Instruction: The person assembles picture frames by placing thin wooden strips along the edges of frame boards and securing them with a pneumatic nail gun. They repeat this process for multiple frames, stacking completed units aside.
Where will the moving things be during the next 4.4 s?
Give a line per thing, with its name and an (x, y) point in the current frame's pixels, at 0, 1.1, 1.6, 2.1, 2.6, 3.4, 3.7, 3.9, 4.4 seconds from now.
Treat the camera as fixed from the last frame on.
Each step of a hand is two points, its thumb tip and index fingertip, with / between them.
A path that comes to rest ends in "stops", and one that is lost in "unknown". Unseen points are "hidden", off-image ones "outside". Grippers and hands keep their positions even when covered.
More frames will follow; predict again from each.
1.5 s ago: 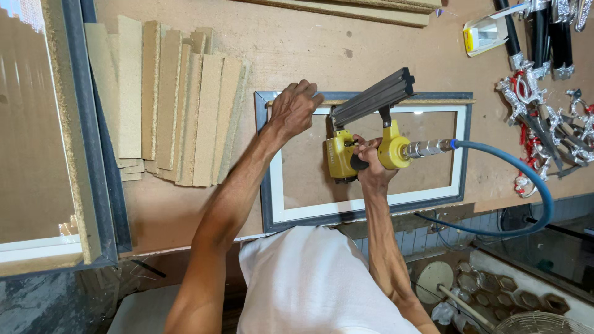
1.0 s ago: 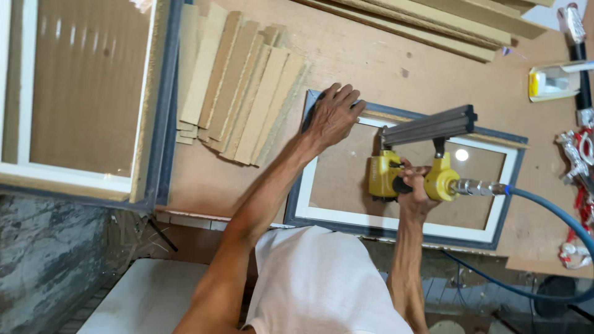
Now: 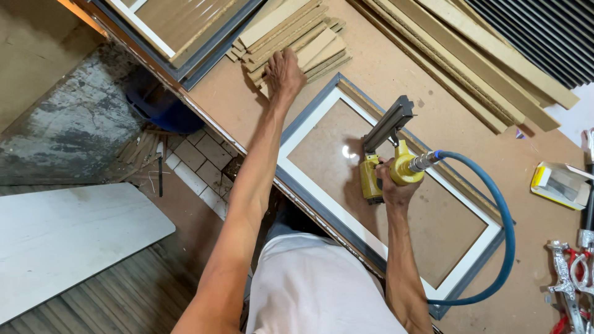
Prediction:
yellow pneumatic nail gun: (390, 162) (394, 167) (383, 125) (377, 113) (368, 128) (347, 145) (365, 167) (394, 188) (345, 150)
short wooden strip: (302, 60) (314, 128) (315, 127) (316, 127) (316, 127) (313, 127) (314, 124) (313, 118) (312, 128)
left hand: (297, 72)/(293, 56) (312, 132)/(314, 125) (313, 131)/(314, 119) (316, 134)/(314, 121) (312, 140)/(312, 124) (293, 152)/(296, 141) (292, 150)/(293, 140) (294, 147)/(291, 138) (292, 149)/(292, 144)
right hand: (384, 163)/(387, 164) (391, 173)/(398, 167) (386, 141)/(390, 141) (382, 126)/(384, 125) (374, 144)/(375, 141) (354, 161)/(356, 157) (373, 182)/(376, 183) (398, 200)/(402, 197) (350, 163)/(353, 165)

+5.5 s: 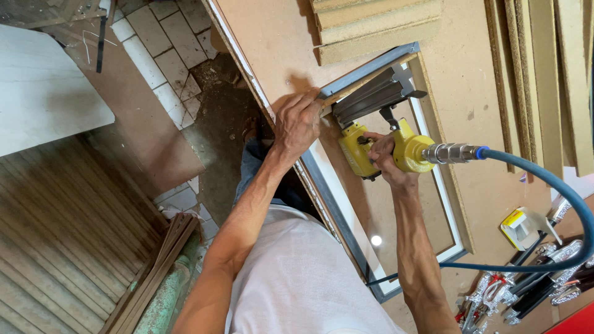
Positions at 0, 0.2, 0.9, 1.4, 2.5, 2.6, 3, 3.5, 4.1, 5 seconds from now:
yellow pneumatic nail gun: (381, 137) (380, 138) (420, 237) outside outside outside outside outside outside (430, 289)
grey glazed picture frame: (373, 172) (373, 172) (383, 167) (397, 131) (396, 202) stops
short wooden strip: (351, 89) (350, 89) (358, 89) (437, 3) (433, 289) stops
long wooden strip: hidden hidden hidden hidden (517, 75) (517, 75) (522, 97) (442, 151) (428, 173) (423, 174)
left hand: (317, 105)/(319, 101) (316, 106)/(318, 102) (327, 97)/(338, 74) (403, 25)/outside (505, 163)/(515, 167) (527, 103)/(538, 104) (527, 83)/(534, 91) (431, 140)/(440, 142) (415, 161)/(426, 164) (414, 166)/(425, 171)
right hand: (375, 153)/(383, 157) (376, 153)/(383, 154) (409, 248)/(421, 249) (409, 329)/outside (405, 333)/outside outside outside outside outside (422, 295)/(431, 300)

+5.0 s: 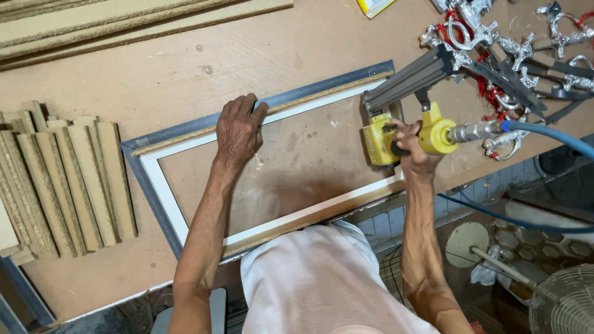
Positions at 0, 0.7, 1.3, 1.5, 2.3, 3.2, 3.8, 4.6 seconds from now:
yellow pneumatic nail gun: (405, 125) (396, 123) (344, 135) (347, 137) (273, 156) (289, 183) (282, 184) (271, 173)
left hand: (256, 117)/(263, 106) (255, 121)/(266, 106) (261, 116)/(271, 102) (263, 117)/(272, 102) (206, 132)/(214, 122) (211, 145)/(216, 129) (217, 149)/(219, 136) (219, 140)/(224, 129)
right hand: (407, 136)/(416, 130) (397, 132)/(404, 129) (344, 147)/(349, 141) (348, 146)/(353, 142) (274, 165)/(278, 158) (287, 200)/(297, 202) (280, 205)/(288, 204) (273, 189)/(278, 192)

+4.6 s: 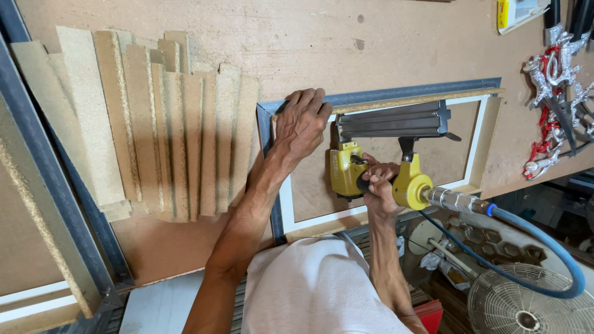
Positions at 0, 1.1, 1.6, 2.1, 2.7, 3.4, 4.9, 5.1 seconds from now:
yellow pneumatic nail gun: (379, 162) (410, 185) (408, 133) (390, 125) (393, 127) (396, 132) (326, 93) (318, 99)
short wooden strip: (243, 141) (243, 141) (218, 114) (215, 147) (214, 149) (215, 141) (259, 147) (261, 151)
left hand: (314, 116)/(323, 106) (288, 138)/(286, 122) (226, 127)/(216, 126) (221, 158)/(213, 154) (213, 157)/(205, 155) (228, 139)/(201, 141) (264, 141)/(251, 135) (263, 140)/(254, 137)
right hand: (376, 178)/(383, 182) (403, 204)/(409, 203) (407, 137)/(416, 131) (388, 126)/(392, 124) (391, 130)/(396, 122) (393, 135)/(399, 128) (339, 97)/(343, 99) (329, 101)/(336, 105)

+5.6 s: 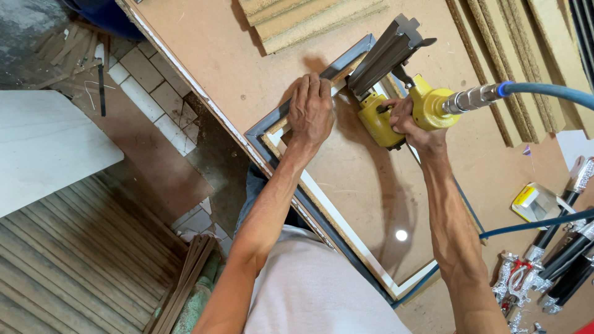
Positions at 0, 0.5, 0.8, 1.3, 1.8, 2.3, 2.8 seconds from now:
yellow pneumatic nail gun: (399, 100) (360, 133) (355, 131) (355, 133) (428, 247) outside (453, 307)
grey glazed picture frame: (365, 169) (365, 169) (365, 169) (365, 169) (372, 172) (354, 168) (366, 185)
long wooden strip: (427, 147) (427, 147) (427, 147) (427, 147) (428, 147) (413, 144) (424, 157)
short wooden strip: (318, 94) (319, 93) (322, 91) (320, 91) (315, 85) (292, 63) (296, 82)
left hand: (320, 96)/(321, 81) (289, 120)/(292, 105) (291, 116)/(294, 105) (287, 117)/(292, 105) (286, 115)/(293, 96) (262, 94)/(261, 82) (288, 113)/(287, 100)
right hand: (400, 120)/(404, 120) (361, 153)/(366, 154) (354, 149)/(359, 152) (352, 151)/(361, 154) (415, 258)/(424, 261) outside (407, 307)/(403, 303)

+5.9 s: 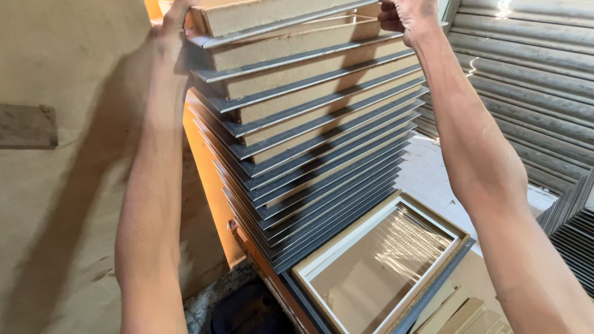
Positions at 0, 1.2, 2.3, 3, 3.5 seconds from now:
left hand: outside/(200, 9) (189, 263)/(191, 258) outside outside unknown

